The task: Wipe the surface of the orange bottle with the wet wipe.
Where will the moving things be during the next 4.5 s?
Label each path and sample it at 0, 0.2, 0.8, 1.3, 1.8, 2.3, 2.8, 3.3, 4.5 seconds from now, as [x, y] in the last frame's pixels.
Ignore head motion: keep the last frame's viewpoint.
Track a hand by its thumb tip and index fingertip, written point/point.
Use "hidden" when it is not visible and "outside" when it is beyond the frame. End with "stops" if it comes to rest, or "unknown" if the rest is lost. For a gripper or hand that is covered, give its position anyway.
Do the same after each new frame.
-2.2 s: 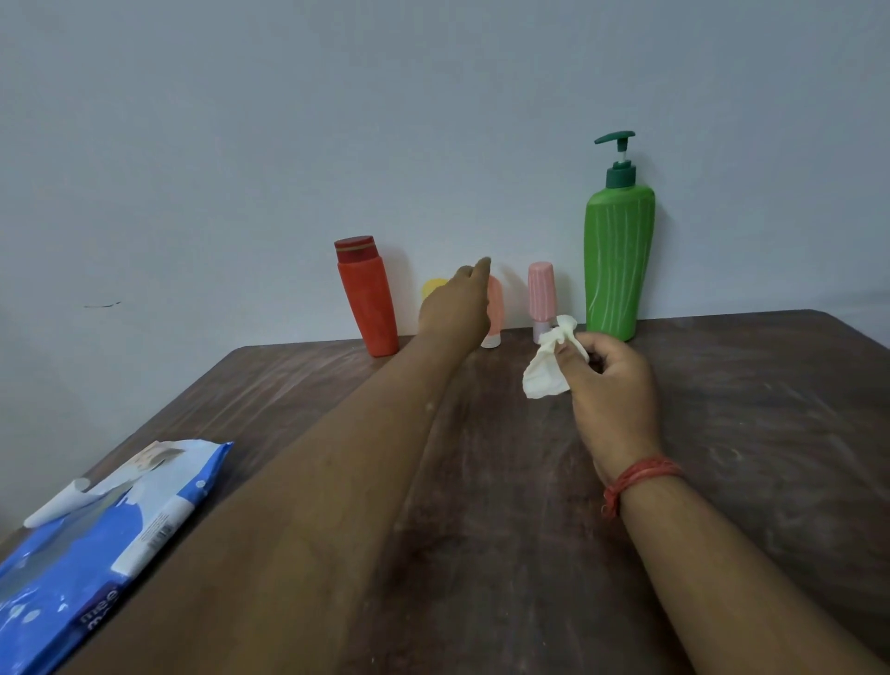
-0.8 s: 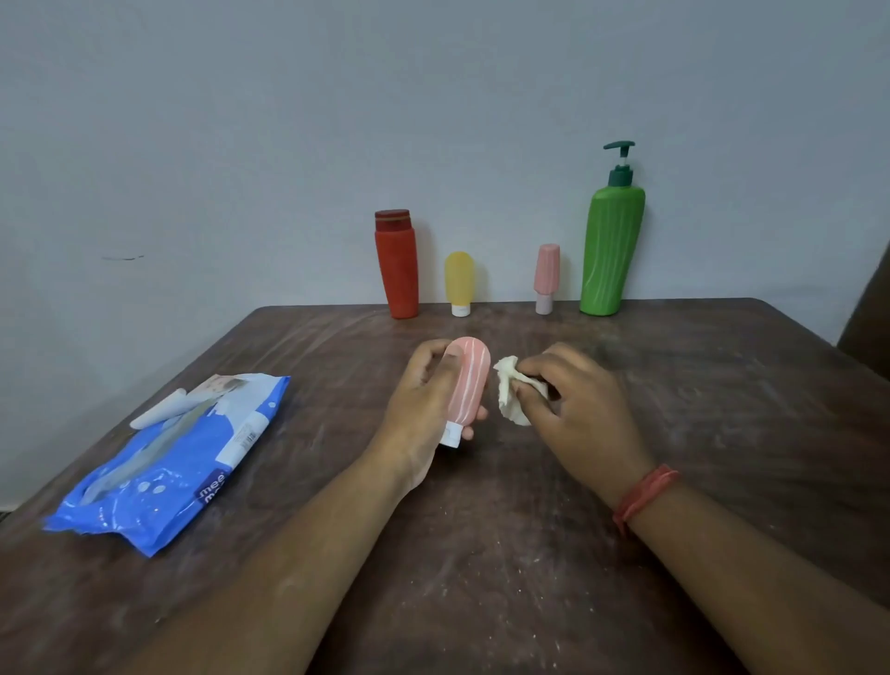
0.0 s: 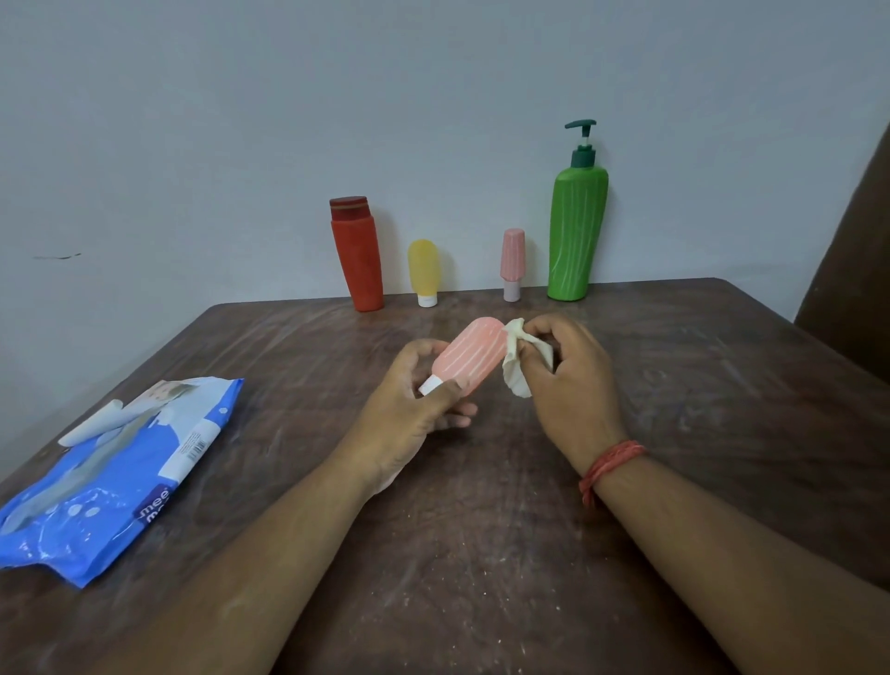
small orange-pink squeeze bottle: [466, 356] [476, 365] [477, 366] [477, 364] [480, 374] [487, 383] [488, 380] [477, 367] [486, 381]
crumpled white wet wipe: [517, 355] [524, 350] [498, 362] [477, 373] [500, 372] [519, 373] [526, 371] [512, 357] [517, 377]
left hand: [462, 381]/[453, 346] [471, 386]/[461, 360] [475, 392]/[458, 371] [478, 391]/[461, 376] [473, 391]/[457, 370] [473, 398]/[464, 375] [469, 394]/[462, 372] [463, 389]/[456, 371] [468, 410]/[458, 388]
right hand: [523, 343]/[519, 339] [525, 339]/[524, 333] [505, 364]/[487, 343] [484, 382]/[463, 360] [510, 361]/[493, 351] [522, 357]/[506, 345] [531, 366]/[514, 349] [515, 365]/[503, 331] [519, 356]/[506, 347]

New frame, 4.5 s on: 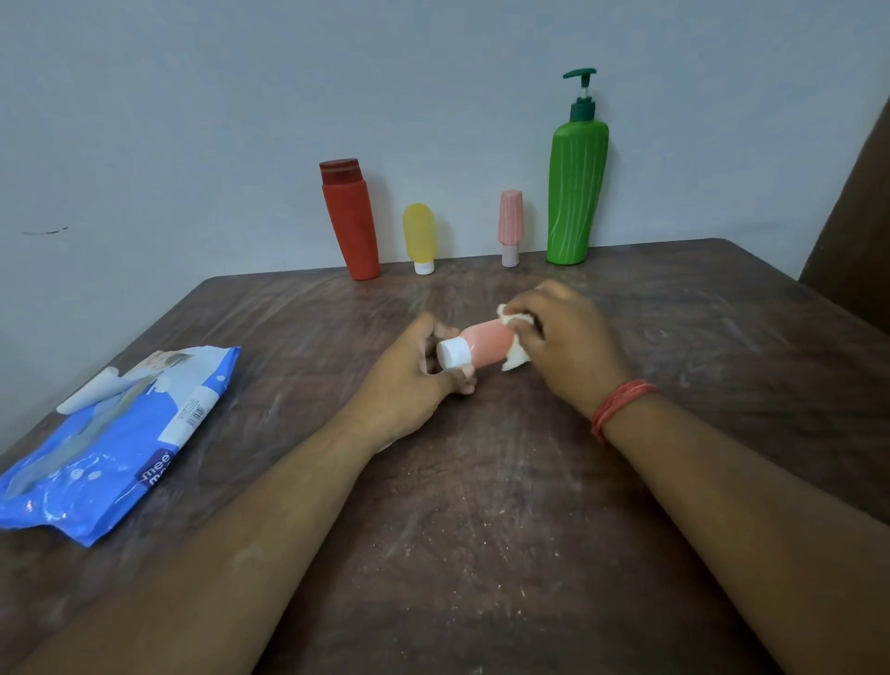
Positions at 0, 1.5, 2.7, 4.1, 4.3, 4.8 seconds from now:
small orange-pink squeeze bottle: [484, 342] [456, 344] [484, 335] [466, 309] stops
crumpled white wet wipe: [515, 338] [456, 322] [523, 329] [484, 333] [494, 337] [495, 329]
left hand: [466, 373]/[455, 350] [467, 357]/[442, 351] [461, 363]/[447, 351] [453, 339]/[437, 344] stops
right hand: [517, 317]/[504, 309] [486, 364]/[465, 347] [525, 312]/[511, 302] [485, 329]/[474, 320] [491, 326]/[483, 317] [495, 316]/[487, 310]

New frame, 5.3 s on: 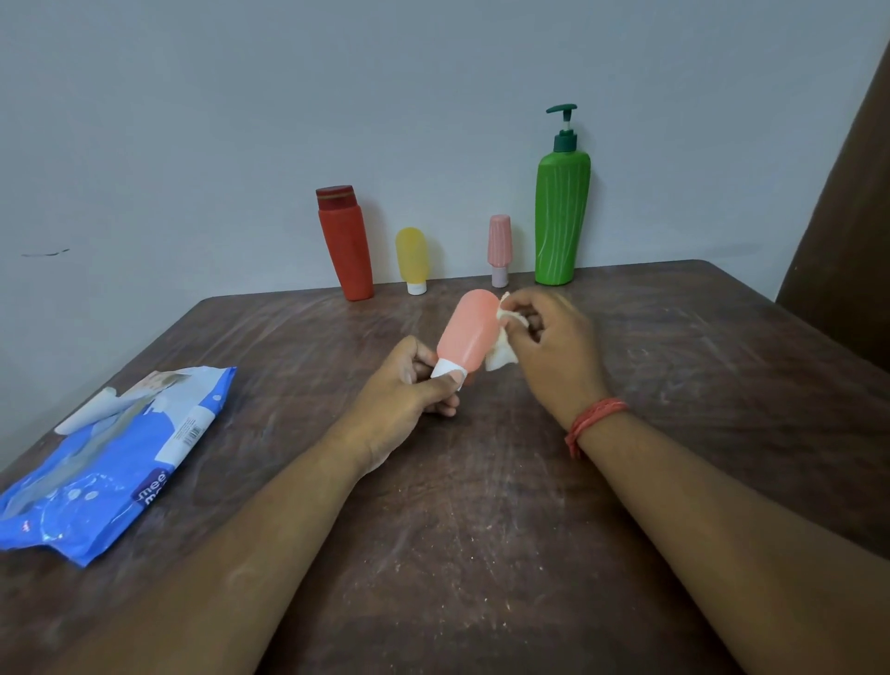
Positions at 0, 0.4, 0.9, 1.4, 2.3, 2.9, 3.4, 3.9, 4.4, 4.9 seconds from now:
small orange-pink squeeze bottle: [467, 335] [465, 334] [456, 331] [462, 334] [455, 330] [464, 345] [464, 366] [477, 367] [484, 366] [476, 354]
crumpled white wet wipe: [503, 338] [498, 334] [474, 349] [484, 347] [464, 379] [483, 354] [457, 346] [491, 348] [522, 353] [514, 338]
left hand: [455, 374]/[436, 371] [453, 375]/[436, 372] [450, 361]/[435, 366] [451, 359]/[437, 364] [437, 355]/[432, 363] [453, 366]/[441, 367] [461, 370]/[445, 372] [461, 374]/[449, 371] [457, 372]/[449, 368] [449, 367]/[443, 367]
right hand: [508, 316]/[503, 307] [505, 318]/[496, 306] [487, 349]/[468, 332] [490, 335]/[478, 321] [468, 364]/[461, 353] [495, 346]/[476, 334] [480, 366]/[457, 354] [504, 352]/[480, 341] [529, 340]/[507, 333] [526, 337]/[507, 325]

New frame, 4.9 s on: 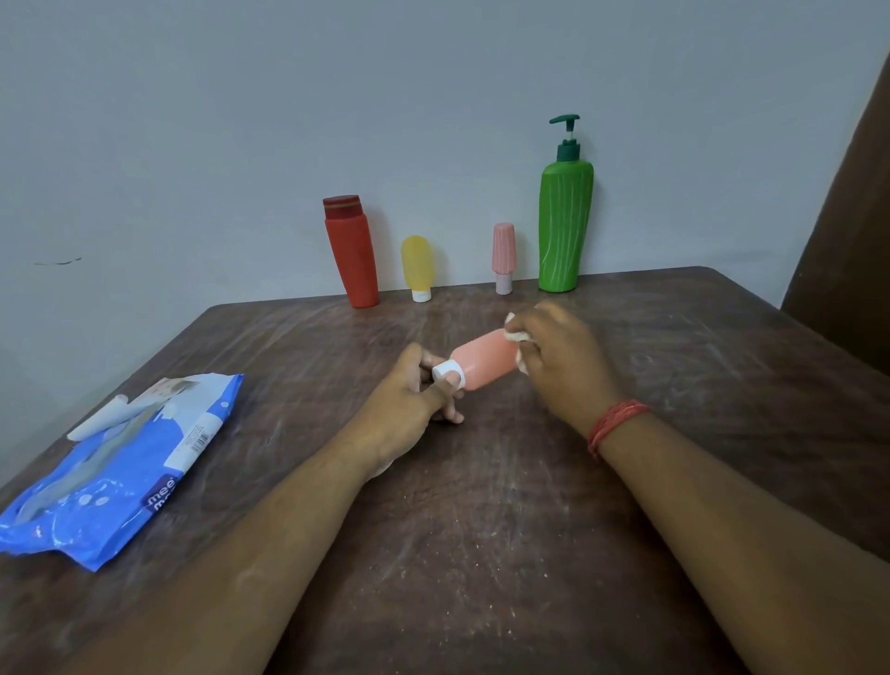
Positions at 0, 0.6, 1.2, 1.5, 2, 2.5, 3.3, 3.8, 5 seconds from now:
small orange-pink squeeze bottle: [481, 360] [448, 371] [470, 348] [462, 329] [444, 318] [439, 313] [446, 309] [448, 321] [469, 350]
crumpled white wet wipe: [519, 345] [450, 355] [511, 344] [460, 347] [464, 338] [465, 334] [446, 341] [429, 349] [493, 329]
left hand: [454, 373]/[448, 374] [458, 375]/[446, 377] [446, 373]/[443, 372] [446, 364]/[439, 365] [436, 361]/[428, 359] [434, 356]/[436, 358] [428, 343]/[458, 358] [432, 356]/[439, 349] [442, 354]/[459, 373]
right hand: [530, 344]/[511, 333] [473, 379]/[452, 372] [526, 346]/[505, 334] [487, 378]/[461, 367] [471, 362]/[460, 354] [477, 350]/[460, 334] [467, 364]/[447, 346] [456, 383]/[428, 363] [511, 337]/[496, 323]

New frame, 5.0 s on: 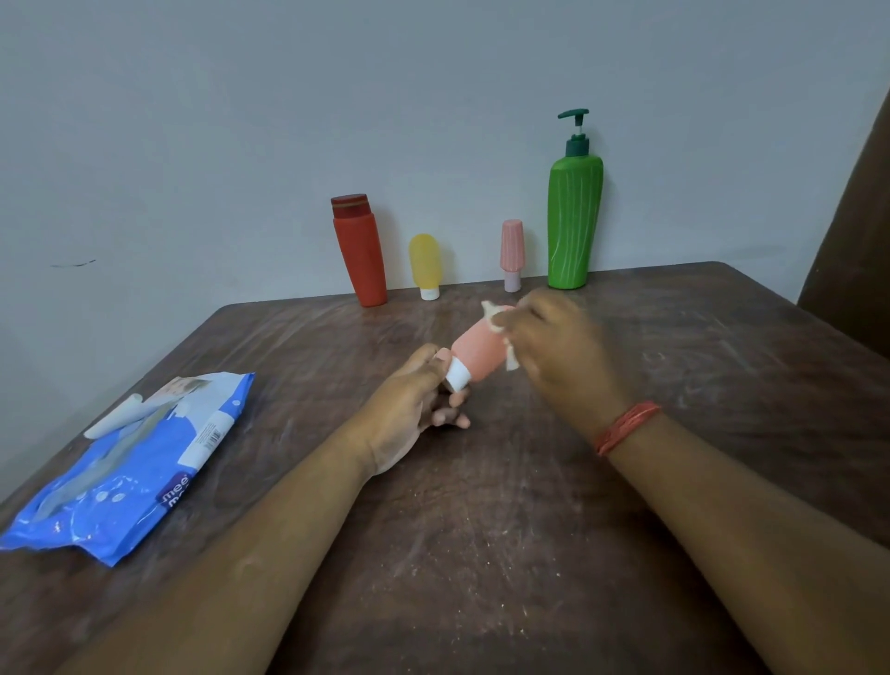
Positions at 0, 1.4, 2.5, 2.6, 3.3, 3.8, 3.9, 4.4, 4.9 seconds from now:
small orange-pink squeeze bottle: [478, 348] [473, 325] [485, 352] [494, 351] [466, 328] [463, 325] [471, 335] [462, 325] [459, 324]
crumpled white wet wipe: [502, 327] [449, 335] [499, 318] [519, 316] [456, 358] [466, 348] [503, 324] [472, 351] [484, 349]
left hand: [451, 353]/[468, 371] [444, 343]/[465, 362] [462, 356]/[473, 378] [463, 357]/[475, 380] [435, 343]/[467, 356] [438, 344]/[467, 355] [445, 347]/[471, 357] [452, 348]/[472, 367] [454, 359]/[477, 364]
right hand: [520, 335]/[505, 321] [482, 376]/[450, 350] [522, 328]/[506, 316] [533, 319]/[517, 303] [477, 370]/[460, 357] [483, 355]/[474, 348] [516, 331]/[506, 321] [479, 357]/[475, 353] [485, 347]/[488, 342]

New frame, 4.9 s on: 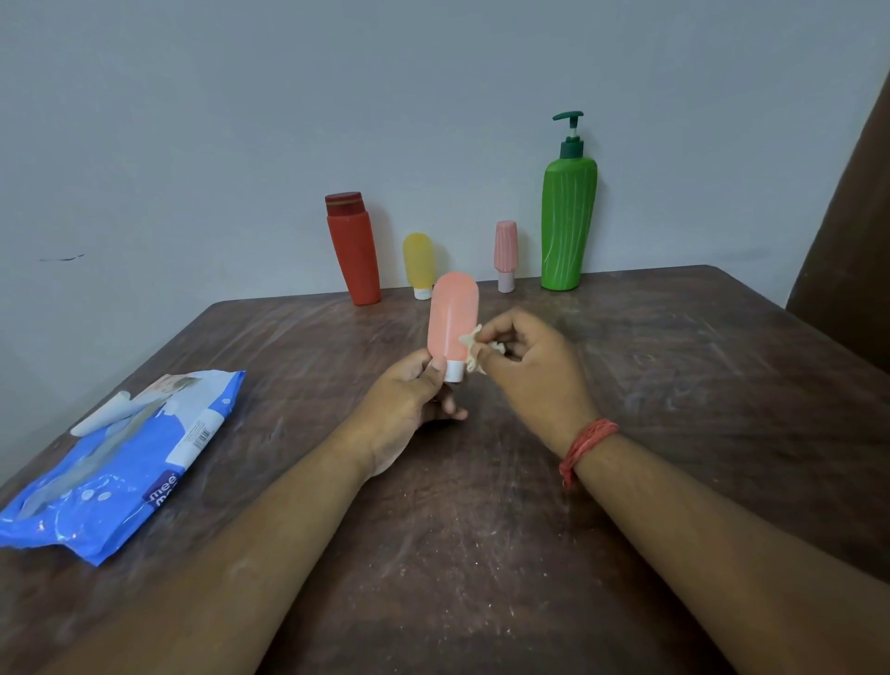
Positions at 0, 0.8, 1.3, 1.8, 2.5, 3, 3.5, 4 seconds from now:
small orange-pink squeeze bottle: [452, 324] [477, 339] [443, 320] [445, 317] [433, 323] [433, 318] [446, 314] [444, 311]
crumpled white wet wipe: [476, 349] [511, 316] [455, 367] [472, 362] [466, 359] [465, 353] [472, 361] [480, 357]
left hand: [446, 359]/[469, 364] [453, 368]/[472, 388] [446, 356]/[459, 359] [446, 358]/[456, 359] [453, 354]/[455, 349] [446, 347]/[461, 338] [447, 350]/[436, 327] [456, 350]/[432, 315]
right hand: [477, 348]/[480, 343] [512, 318]/[518, 302] [456, 369]/[459, 363] [479, 359]/[473, 355] [464, 360]/[460, 357] [470, 351]/[464, 346] [474, 355]/[473, 350] [476, 365]/[470, 352]

